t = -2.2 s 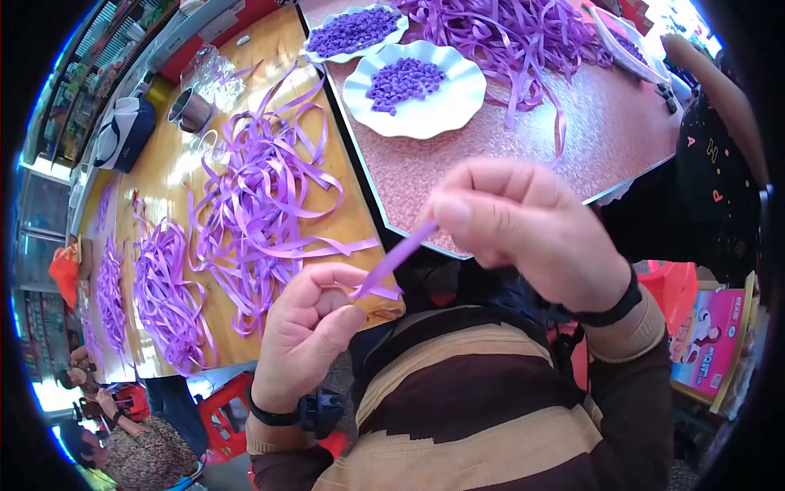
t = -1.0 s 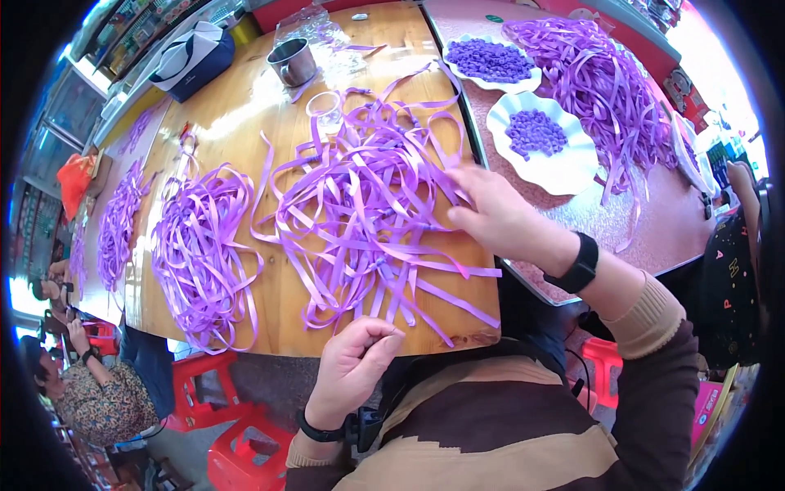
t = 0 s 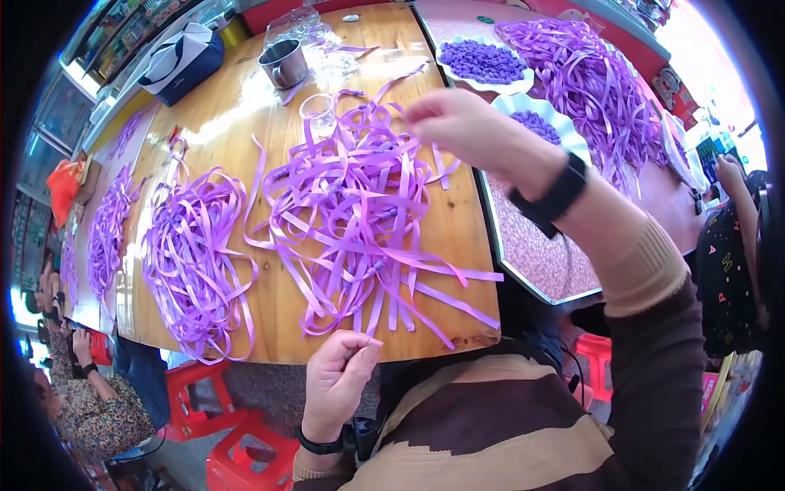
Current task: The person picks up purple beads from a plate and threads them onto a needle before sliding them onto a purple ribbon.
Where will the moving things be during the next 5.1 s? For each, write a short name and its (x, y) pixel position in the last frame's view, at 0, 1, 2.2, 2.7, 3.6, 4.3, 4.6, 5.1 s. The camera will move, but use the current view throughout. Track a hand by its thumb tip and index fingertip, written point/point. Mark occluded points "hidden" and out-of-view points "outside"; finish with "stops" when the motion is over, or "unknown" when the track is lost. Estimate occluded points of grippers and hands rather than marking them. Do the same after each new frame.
compact bundle of purple ribbons: (194, 260) (194, 260) (185, 258) (187, 227) (220, 88) (212, 102) (215, 95) (226, 80)
left hand: (373, 349)/(376, 344) (283, 277)/(263, 262) (189, 304)/(151, 301) (180, 256)/(176, 258) (204, 81)/(192, 93) (174, 186)/(172, 191) (206, 120)/(204, 126) (208, 111)/(205, 107)
right hand: (415, 133)/(408, 130) (574, 278)/(568, 281) (578, 273)/(571, 275) (581, 265)/(576, 267) (588, 274)/(583, 275) (592, 269)/(586, 270) stops

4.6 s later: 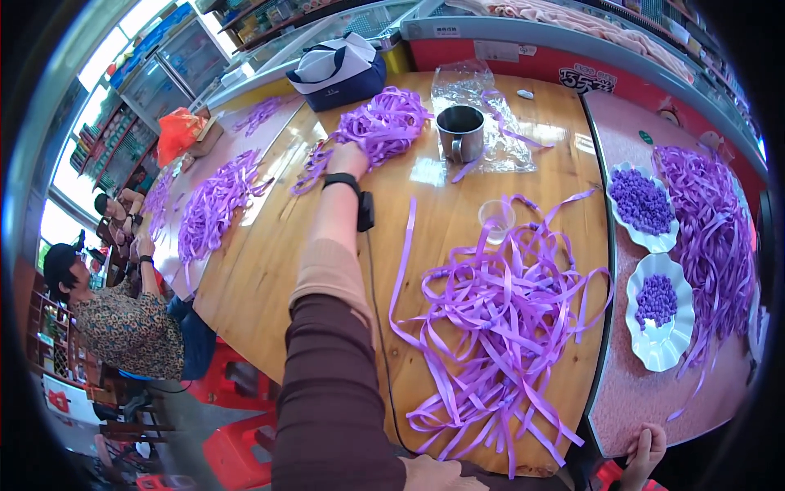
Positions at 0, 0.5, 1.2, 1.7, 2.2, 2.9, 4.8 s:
compact bundle of purple ribbons: (378, 126) (395, 118) stops
loose pile of purple ribbons: (500, 325) (500, 325) (500, 325) (465, 343) (446, 345) (434, 336) (434, 336)
left hand: (360, 147)/(355, 150) (365, 139)/(362, 133) (478, 249)/(483, 232) (465, 347)/(471, 321) (446, 414)/(457, 375) (495, 472)/(506, 463) (525, 461)/(536, 453)
right hand: (648, 429)/(645, 426) (647, 430)/(645, 425) (644, 433)/(642, 429) (640, 433)/(638, 428) (640, 434)/(637, 428) (671, 429)/(671, 422) (652, 392)/(639, 387)

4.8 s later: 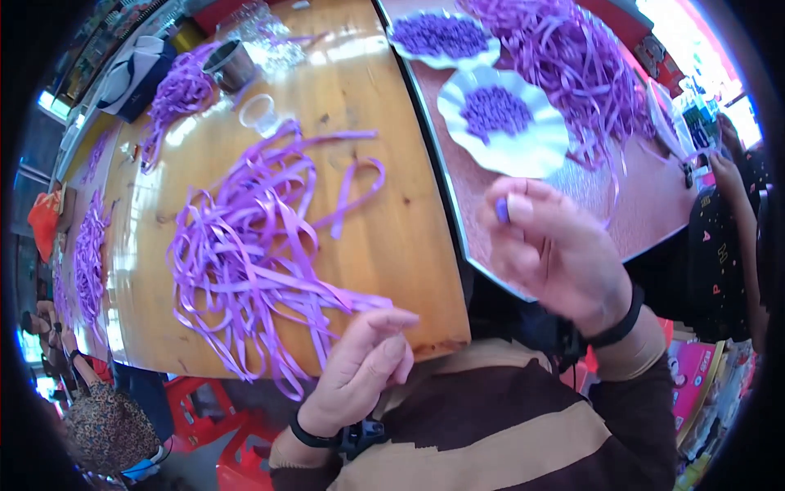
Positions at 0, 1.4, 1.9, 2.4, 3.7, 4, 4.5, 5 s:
thin metal needle: hidden (505, 358) (513, 363) (526, 358) (435, 349) (439, 348) (439, 353) (478, 350)
small purple bead: (503, 210) (527, 354) (523, 361) (528, 358) (425, 356) (429, 356) (431, 361) (479, 369)
left hand: (399, 342)/(415, 327) (500, 368)/(504, 358) (503, 373)/(512, 361) (513, 365)/(519, 355) (420, 368)/(429, 348) (422, 365)/(432, 347) (422, 372)/(435, 351) (482, 372)/(492, 352)
right hand: (518, 185)/(491, 186) (527, 366)/(535, 347) (527, 377)/(533, 358) (535, 371)/(538, 354) (489, 131)/(493, 131) (495, 130)/(497, 131) (494, 121)/(490, 117) (579, 260)/(554, 256)

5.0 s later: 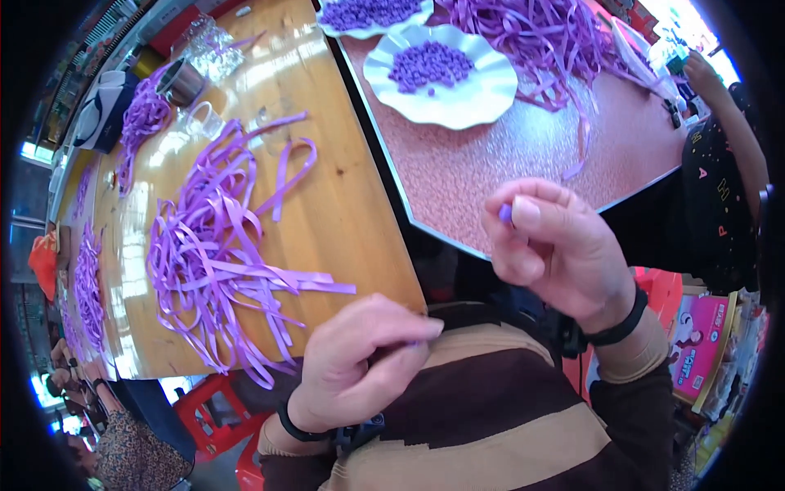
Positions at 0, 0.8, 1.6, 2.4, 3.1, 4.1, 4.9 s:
thin metal needle: (426, 322) (498, 304) (480, 305) (444, 314) (498, 308) (500, 299) (506, 310)
small purple bead: (415, 344) (482, 317) (470, 309) (436, 319) (482, 317) (485, 304) (493, 313)
small purple bead: (505, 212) (519, 288) (488, 301) (441, 318) (489, 314) (492, 304) (500, 312)
purple satin ribbon: (581, 141) (581, 141) (581, 141) (598, 138) (556, 137) (509, 196) (501, 203)
left hand: (419, 347)/(428, 322) (484, 326)/(490, 303) (471, 320)/(475, 297) (435, 327)/(441, 304) (484, 324)/(496, 305) (482, 317)/(492, 291) (496, 321)/(502, 297)
right hand: (517, 198)/(485, 199) (533, 279)/(494, 277) (500, 306)/(482, 291) (585, 176)/(580, 158) (565, 191)/(561, 197) (520, 293)/(506, 281) (525, 313)/(526, 301)

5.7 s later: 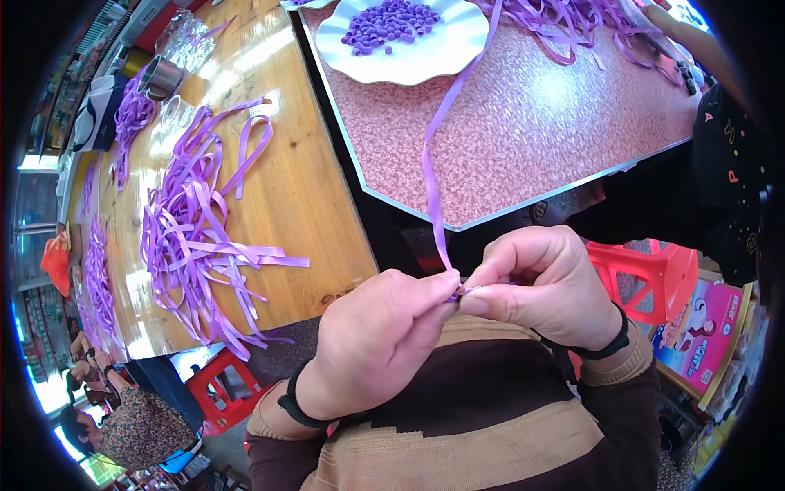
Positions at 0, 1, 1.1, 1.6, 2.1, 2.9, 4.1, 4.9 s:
thin metal needle: (459, 293) (433, 322) (434, 326) (430, 361) (413, 360) (263, 299) (368, 320) (257, 312)
small purple bead: hidden (439, 324) (439, 327) (436, 360) (429, 356) (546, 239) hidden hidden
small purple bead: (455, 296) (456, 322) hidden hidden hidden (551, 237) hidden hidden
purple satin ribbon: (429, 166) (430, 180) (430, 182) (432, 194) (438, 208) (541, 238) (490, 314) (48, 229)
left hand: (446, 306)/(453, 276) (431, 337)/(427, 331) (431, 343)/(430, 336) (422, 367)/(421, 379) (384, 375)/(392, 360) (252, 300)/(254, 294) (382, 338)/(373, 347) (264, 323)/(274, 324)
right hand: (471, 299)/(469, 296) (459, 353)/(443, 309) (450, 339)/(446, 336) (444, 376)/(443, 355) (444, 362)/(441, 353) (549, 244)/(545, 238) (446, 345)/(440, 324) unknown

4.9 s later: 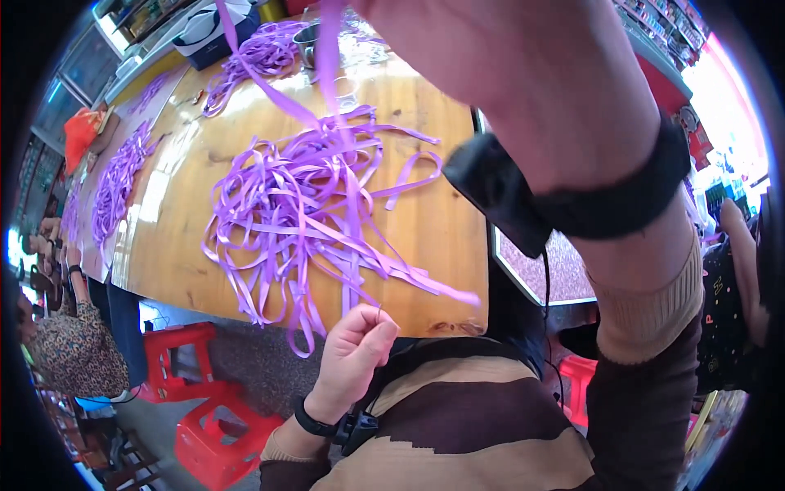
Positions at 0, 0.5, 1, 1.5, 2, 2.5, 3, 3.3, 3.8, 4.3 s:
thin metal needle: (379, 312) (418, 320) (454, 326) (485, 331) hidden hidden hidden hidden hidden hidden
purple satin ribbon: (329, 68) (347, 163) hidden hidden hidden hidden hidden hidden hidden hidden
left hand: (387, 324)/(391, 328) (410, 333)/(413, 335) (448, 342)/(449, 345) (485, 340)/(485, 349) (481, 339)/(481, 346) (456, 331)/(457, 338) (449, 352)/(459, 355) (450, 355)/(459, 357) (406, 377)/(415, 378) (375, 328)/(376, 356)
right hand: (369, 8)/(369, 21) (386, 181)/(374, 146) (576, 244)/(560, 228) (619, 225)/(614, 222) (555, 155)/(550, 155) (512, 96)/(511, 96) (514, 87)/(511, 88) (518, 87)/(516, 89) (532, 84)/(536, 87) (585, 149)/(586, 153)

